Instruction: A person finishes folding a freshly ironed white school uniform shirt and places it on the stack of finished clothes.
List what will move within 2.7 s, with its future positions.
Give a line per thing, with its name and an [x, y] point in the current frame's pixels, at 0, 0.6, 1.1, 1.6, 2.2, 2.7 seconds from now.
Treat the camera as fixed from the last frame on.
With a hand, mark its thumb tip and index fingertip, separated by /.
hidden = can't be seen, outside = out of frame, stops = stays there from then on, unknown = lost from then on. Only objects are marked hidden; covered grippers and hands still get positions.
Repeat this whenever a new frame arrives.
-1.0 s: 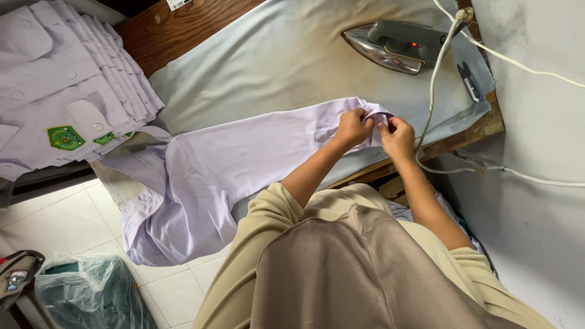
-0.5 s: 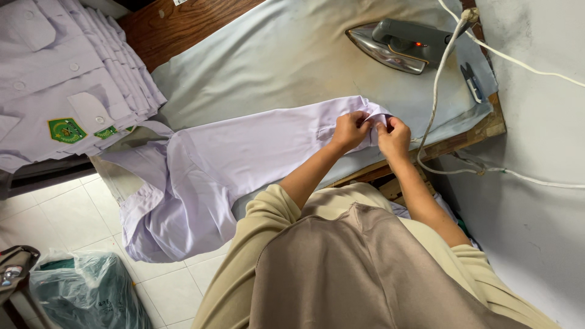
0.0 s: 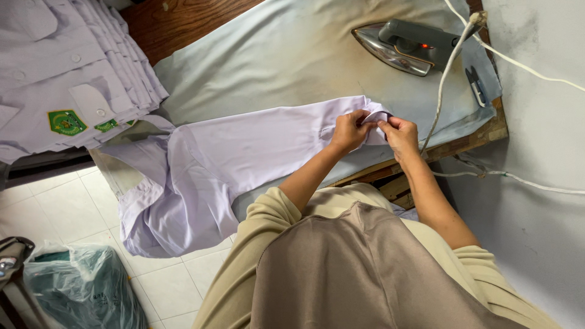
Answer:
left hand: [378, 128]/[374, 120] [371, 134]/[367, 128] [372, 140]/[368, 135] [371, 137]/[366, 134] [372, 125]/[371, 127] [373, 128]/[373, 130]
right hand: [379, 127]/[379, 127] [375, 134]/[372, 124] [374, 139]/[376, 134] [372, 135]/[376, 133] [378, 125]/[394, 125] [376, 127]/[380, 128]

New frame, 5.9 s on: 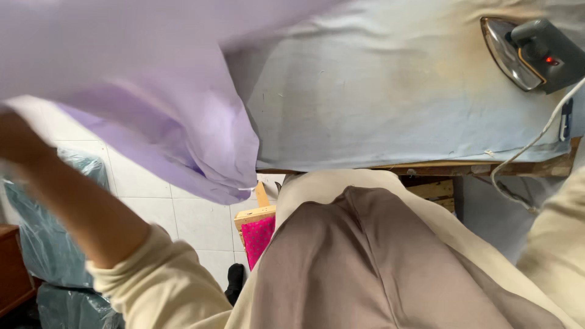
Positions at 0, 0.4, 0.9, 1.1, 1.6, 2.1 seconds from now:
white long-sleeved uniform shirt: [155, 78] [264, 106] [277, 104] [278, 104] [279, 99] [282, 97]
left hand: [36, 70]/outside [228, 164]/[234, 140] [327, 151]/[324, 117] [329, 151]/[321, 122] [326, 136]/[318, 112] [354, 77]/[350, 69]
right hand: [564, 46]/[543, 50] [501, 121]/[489, 109] [499, 96]/[516, 102] [493, 104]/[506, 96] [430, 119]/[443, 113] [460, 146]/[460, 153]

